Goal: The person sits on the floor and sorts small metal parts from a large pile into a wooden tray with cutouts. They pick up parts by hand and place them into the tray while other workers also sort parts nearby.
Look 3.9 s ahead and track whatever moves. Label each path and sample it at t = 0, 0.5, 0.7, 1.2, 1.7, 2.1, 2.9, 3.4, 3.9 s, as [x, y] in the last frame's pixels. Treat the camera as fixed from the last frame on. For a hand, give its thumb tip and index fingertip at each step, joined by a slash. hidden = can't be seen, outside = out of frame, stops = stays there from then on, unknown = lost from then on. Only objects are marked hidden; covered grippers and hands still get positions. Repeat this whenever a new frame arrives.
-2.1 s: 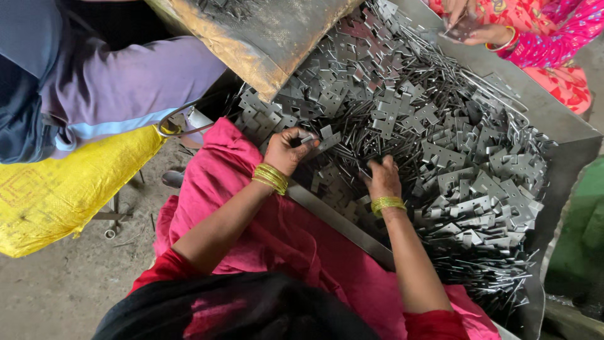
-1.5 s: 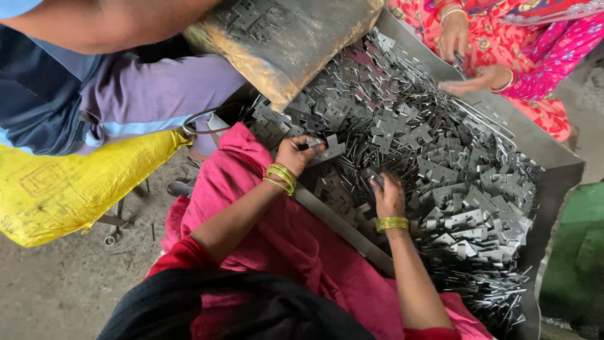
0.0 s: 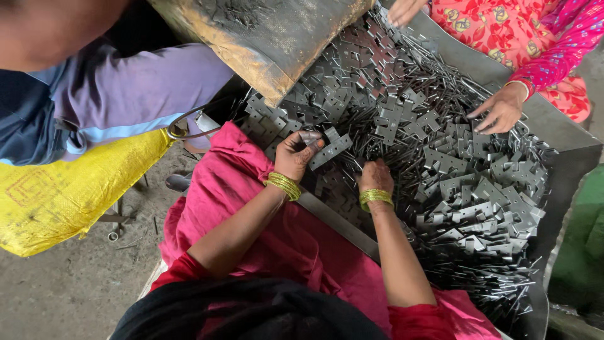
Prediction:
notched steel hinge leaf: [329, 148] [360, 151] [366, 152] [337, 109] [270, 4] [270, 4] hidden hidden hidden
steel hinge leaf with pin: hidden [408, 172] [387, 179] [335, 106] [265, 1] [265, 1] hidden hidden hidden
steel hinge piece: hidden hidden hidden hidden [383, 187] [327, 170] [368, 166] [382, 204] [377, 196]
left hand: [320, 143]/[319, 138] [347, 145]/[347, 139] [355, 148]/[354, 142] [330, 115]/[327, 106] [318, 81]/[305, 72] [321, 160]/[318, 161] [329, 167]/[328, 164] [295, 111]/[293, 110] [334, 110]/[331, 107]
right hand: [356, 175]/[369, 169] [387, 164]/[396, 166] [403, 161]/[395, 161] [374, 177]/[374, 176] [378, 199]/[387, 192] [320, 196]/[333, 179] [369, 165]/[372, 170] [389, 197]/[391, 192] [384, 190]/[385, 182]

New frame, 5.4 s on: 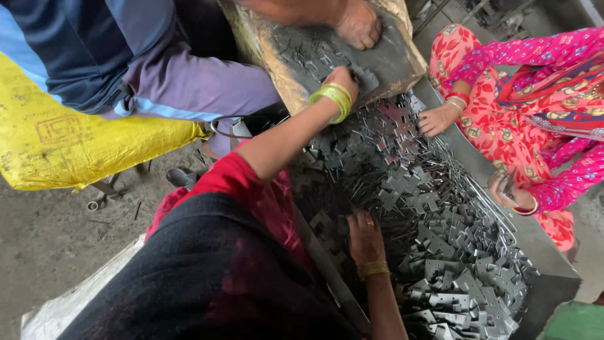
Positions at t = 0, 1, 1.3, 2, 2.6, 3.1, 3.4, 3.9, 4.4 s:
steel hinge leaf with pin: hidden hidden [384, 199] [378, 250] [368, 228] [352, 207] [367, 224] [361, 163] [322, 72]
notched steel hinge leaf: hidden hidden hidden hidden [350, 195] [334, 178] [359, 198] [363, 165] [327, 76]
left hand: [353, 81]/[352, 82] [323, 194]/[320, 198] [323, 188]/[321, 189] [327, 170]/[325, 164] [339, 190]/[340, 183] [324, 177]/[327, 168] [347, 198]/[350, 187] [352, 162]/[357, 150] [335, 172]/[348, 169]
right hand: [352, 229]/[349, 216] [355, 180]/[362, 187] [366, 193]/[371, 197] [386, 237]/[379, 231] [360, 226]/[355, 224] [344, 214]/[358, 209] [375, 211]/[371, 212] [346, 208]/[348, 209] [379, 246]/[384, 234]

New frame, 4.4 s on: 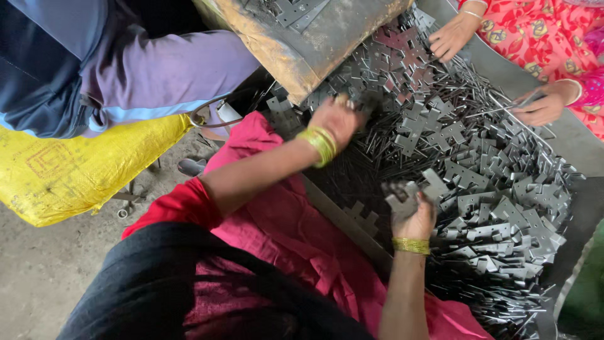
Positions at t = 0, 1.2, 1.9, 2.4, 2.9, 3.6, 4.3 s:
steel hinge leaf with pin: [416, 195] [405, 186] [364, 127] hidden hidden hidden hidden
notched steel hinge leaf: hidden [337, 162] [365, 130] hidden hidden hidden hidden
steel hinge piece: hidden hidden hidden hidden [445, 224] [448, 169] [435, 175]
left hand: [340, 122]/[354, 115] [327, 159]/[329, 147] [354, 130]/[359, 118] [381, 82]/[378, 62] [383, 187]/[381, 178] [340, 147]/[337, 143] [345, 114]/[343, 107]
right hand: [403, 189]/[406, 176] [392, 184]/[396, 186] [382, 200]/[383, 192] [431, 235]/[435, 225] [462, 225]/[465, 220] [431, 157]/[435, 166] [422, 171]/[430, 173]

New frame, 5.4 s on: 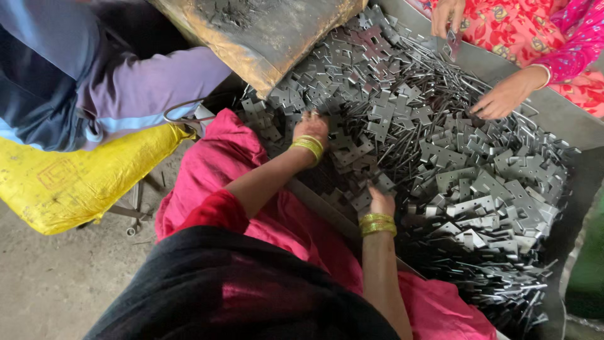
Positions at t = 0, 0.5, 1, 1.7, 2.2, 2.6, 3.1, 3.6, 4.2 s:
steel hinge piece: [373, 191] [363, 191] [359, 179] [283, 19] [271, 26] [271, 26] [271, 26] hidden hidden
steel hinge piece: hidden hidden hidden hidden [416, 178] [417, 168] [391, 153] [349, 161] [282, 21]
left hand: [325, 129]/[321, 121] [321, 138]/[321, 129] [351, 161]/[372, 158] [291, 19]/[274, 13] [336, 155]/[335, 147] [329, 149]/[329, 143] [311, 140]/[305, 132] [332, 171]/[326, 156] [280, 24]/[272, 6]
right hand: [370, 180]/[369, 186] [368, 181]/[367, 179] [390, 162]/[368, 161] [364, 187]/[363, 164] [448, 177]/[428, 165] [402, 164]/[415, 172] [386, 159]/[395, 158] [359, 149]/[347, 151] [358, 187]/[370, 173]

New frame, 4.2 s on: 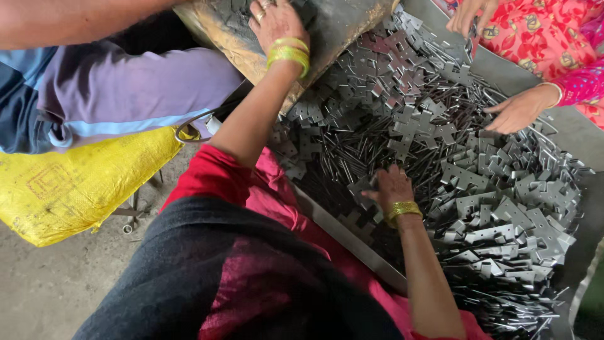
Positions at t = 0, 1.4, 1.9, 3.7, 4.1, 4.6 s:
steel hinge piece: [364, 191] [418, 183] [374, 159] [291, 26] [291, 26] hidden
steel hinge piece: hidden hidden hidden hidden [386, 184] [399, 162]
left hand: [296, 18]/outside [321, 141]/[322, 140] [320, 141]/[316, 135] unknown
right hand: [366, 194]/[379, 180] [431, 168]/[434, 169] [377, 159]/[375, 154] [387, 198]/[387, 199] [380, 186]/[384, 187] [403, 171]/[406, 168]

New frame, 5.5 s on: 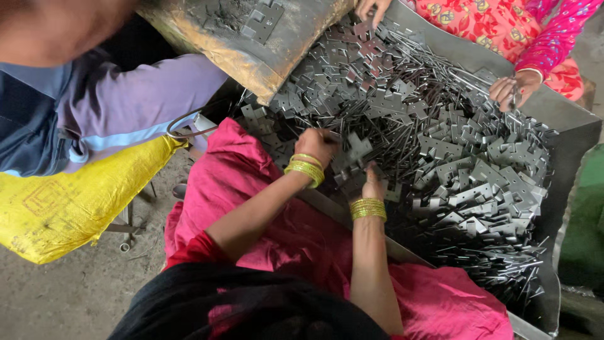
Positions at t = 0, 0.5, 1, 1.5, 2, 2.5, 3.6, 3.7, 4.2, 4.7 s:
steel hinge piece: [353, 162] [335, 157] [308, 103] [268, 23] [268, 23] [268, 23] hidden hidden hidden hidden
steel hinge piece: hidden hidden [415, 185] [361, 155] [373, 194] [364, 190] [282, 70] [276, 66] [279, 94] hidden
left hand: [334, 146]/[332, 137] [330, 157]/[329, 149] [269, 22]/[256, 12] [288, 129]/[288, 128] [316, 127]/[318, 122] [371, 171]/[378, 165] [282, 71]/[277, 58] [277, 67]/[272, 54] [278, 93]/[274, 77] [283, 66]/[277, 40]
right hand: [375, 163]/[362, 157] [370, 196]/[379, 185] [424, 172]/[412, 173] [367, 160]/[370, 153] [379, 184]/[378, 181] [378, 177]/[371, 171] [419, 211]/[412, 196] [412, 200]/[410, 185] [365, 184]/[365, 166] [380, 185]/[387, 181]

